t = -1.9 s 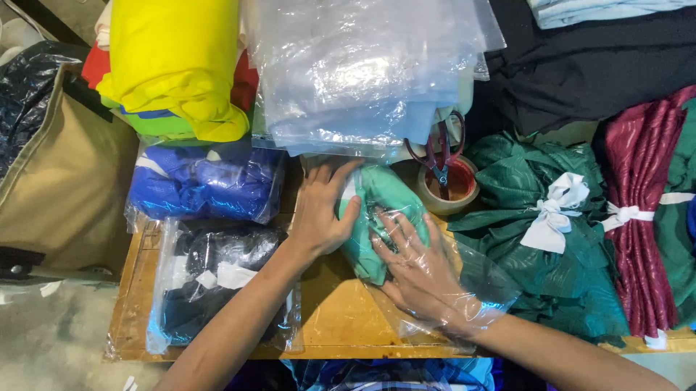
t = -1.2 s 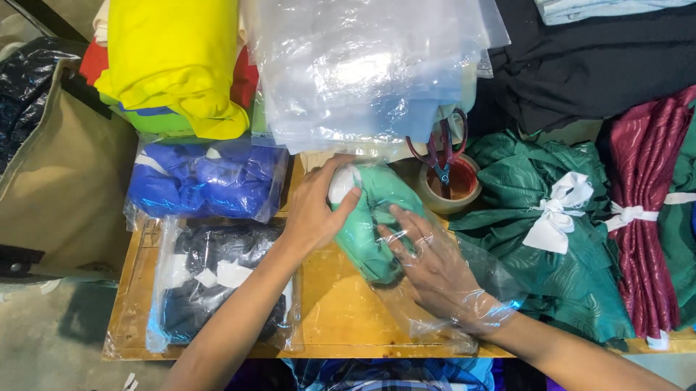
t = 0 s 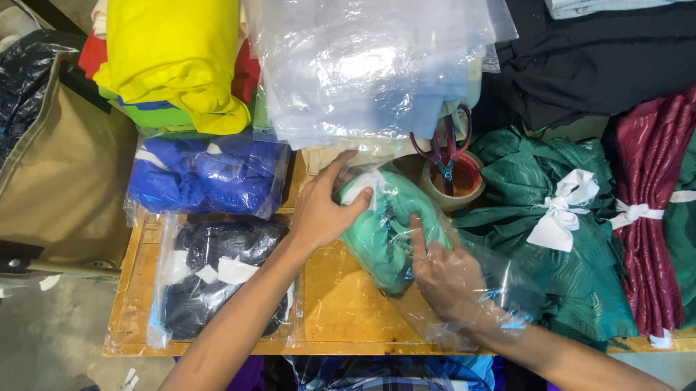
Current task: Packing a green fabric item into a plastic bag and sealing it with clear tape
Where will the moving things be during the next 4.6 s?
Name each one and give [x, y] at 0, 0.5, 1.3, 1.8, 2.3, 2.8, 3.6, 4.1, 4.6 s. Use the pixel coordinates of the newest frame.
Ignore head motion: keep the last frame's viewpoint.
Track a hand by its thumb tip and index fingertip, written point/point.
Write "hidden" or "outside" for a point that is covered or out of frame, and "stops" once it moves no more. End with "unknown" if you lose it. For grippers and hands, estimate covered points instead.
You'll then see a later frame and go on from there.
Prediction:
mint green fabric bundle with white tie: [389, 226] [389, 222] [375, 207] [375, 205] [378, 212] [388, 223] [381, 220] stops
clear plastic bag: [422, 258] [422, 257] [410, 238] [409, 241] [410, 242] [415, 248] [397, 253] [391, 254] [390, 255]
left hand: [371, 194]/[357, 153] [403, 256]/[425, 219] [423, 283]/[434, 258] [408, 252]/[427, 225] [379, 219]/[385, 178] [377, 224]/[376, 183] [373, 228]/[393, 172] [373, 238]/[400, 170] [372, 239]/[402, 177]
right hand: [425, 256]/[413, 219] [390, 281]/[403, 262] [393, 258]/[395, 241] [386, 266]/[375, 237] [416, 272]/[399, 248] [435, 269]/[418, 239] [442, 310]/[484, 321] [379, 233]/[378, 220] [382, 242]/[382, 226]

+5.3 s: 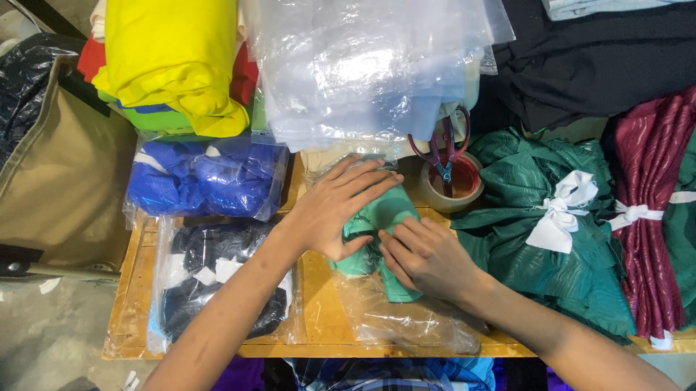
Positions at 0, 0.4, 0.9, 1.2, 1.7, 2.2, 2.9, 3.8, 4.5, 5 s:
mint green fabric bundle with white tie: [375, 226] [376, 226] [375, 226] [375, 226] [376, 224] [373, 221] [372, 221] [379, 214] stops
left hand: [371, 240]/[400, 182] [370, 239]/[401, 184] [373, 240]/[401, 184] [371, 241]/[402, 185] [370, 243]/[399, 197] [374, 281]/[393, 200] [369, 279]/[393, 199] [361, 253]/[394, 195] [368, 246]/[353, 240] [360, 249]/[349, 252]
right hand: [378, 251]/[391, 247] [383, 265]/[372, 253] [389, 278]/[381, 272] [389, 283]/[390, 280] [390, 278]/[396, 277] [382, 262]/[391, 261] [380, 256]/[389, 254] [384, 243]/[388, 230] [386, 248]/[390, 233] [386, 253]/[387, 242]

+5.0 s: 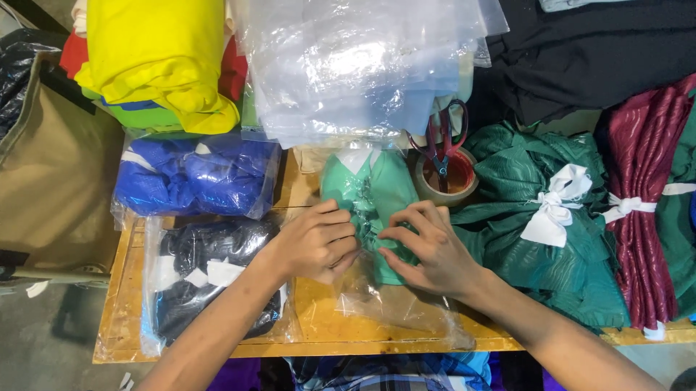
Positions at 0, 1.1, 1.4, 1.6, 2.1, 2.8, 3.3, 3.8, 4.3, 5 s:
left hand: [355, 246]/[344, 250] [363, 247]/[352, 249] [367, 246]/[354, 249] [366, 249]/[353, 252] [368, 251]/[352, 254] [366, 254]/[349, 254] [366, 256]/[346, 256] [364, 258]/[344, 257] [370, 252]/[354, 252] [368, 253]/[346, 257]

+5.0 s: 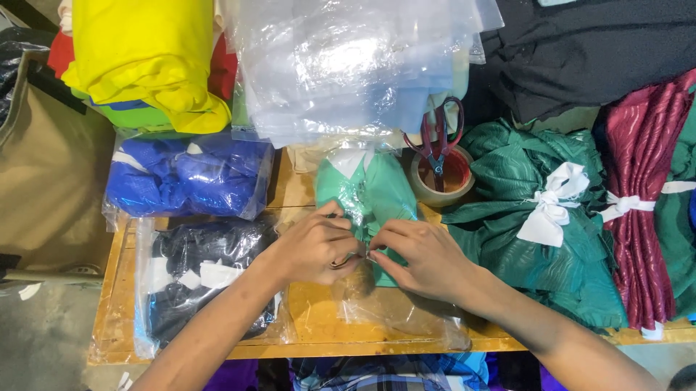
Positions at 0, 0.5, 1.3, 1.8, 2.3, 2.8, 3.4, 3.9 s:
left hand: [362, 254]/[340, 258] [363, 253]/[335, 259] [366, 257]/[355, 248] [355, 247]/[372, 200] stops
right hand: [372, 253]/[374, 251] [369, 247]/[380, 256] [380, 243]/[377, 234] [372, 254]/[375, 234] [374, 246]/[369, 230] [379, 247]/[376, 233] [387, 247]/[374, 230] [384, 247]/[382, 241]

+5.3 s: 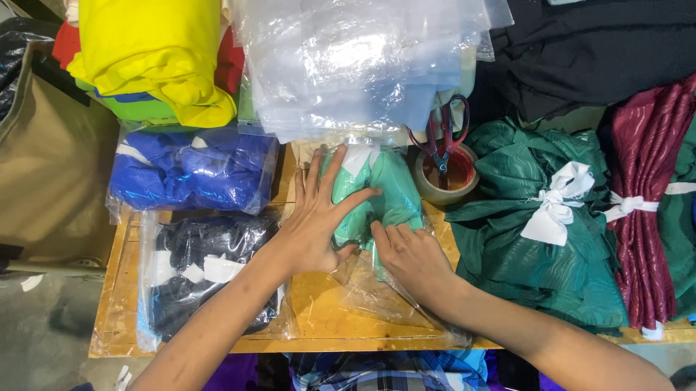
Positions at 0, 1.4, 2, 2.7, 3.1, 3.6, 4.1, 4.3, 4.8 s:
right hand: [392, 243]/[378, 226] [380, 236]/[354, 219] [377, 242]/[346, 224] [382, 247]/[347, 224] [386, 255]/[375, 226] [384, 251]/[379, 236] [388, 252]/[374, 232] stops

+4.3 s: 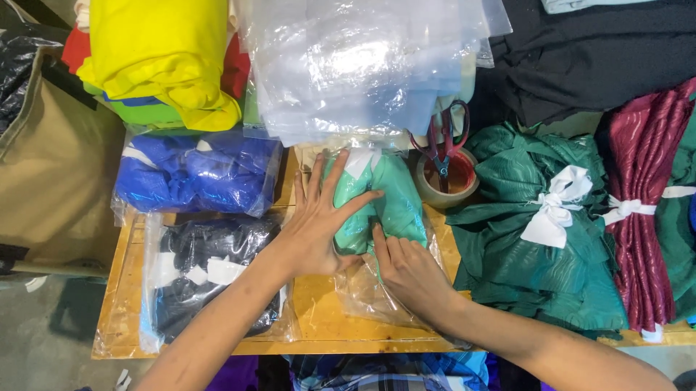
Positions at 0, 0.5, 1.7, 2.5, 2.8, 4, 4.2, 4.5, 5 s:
right hand: [390, 254]/[377, 228] [386, 257]/[379, 231] [396, 254]/[382, 224] [396, 261]/[380, 230] [397, 261]/[380, 230] [384, 242]/[391, 245] [386, 242]/[390, 247] [384, 245]/[390, 250] [386, 249]/[388, 253]

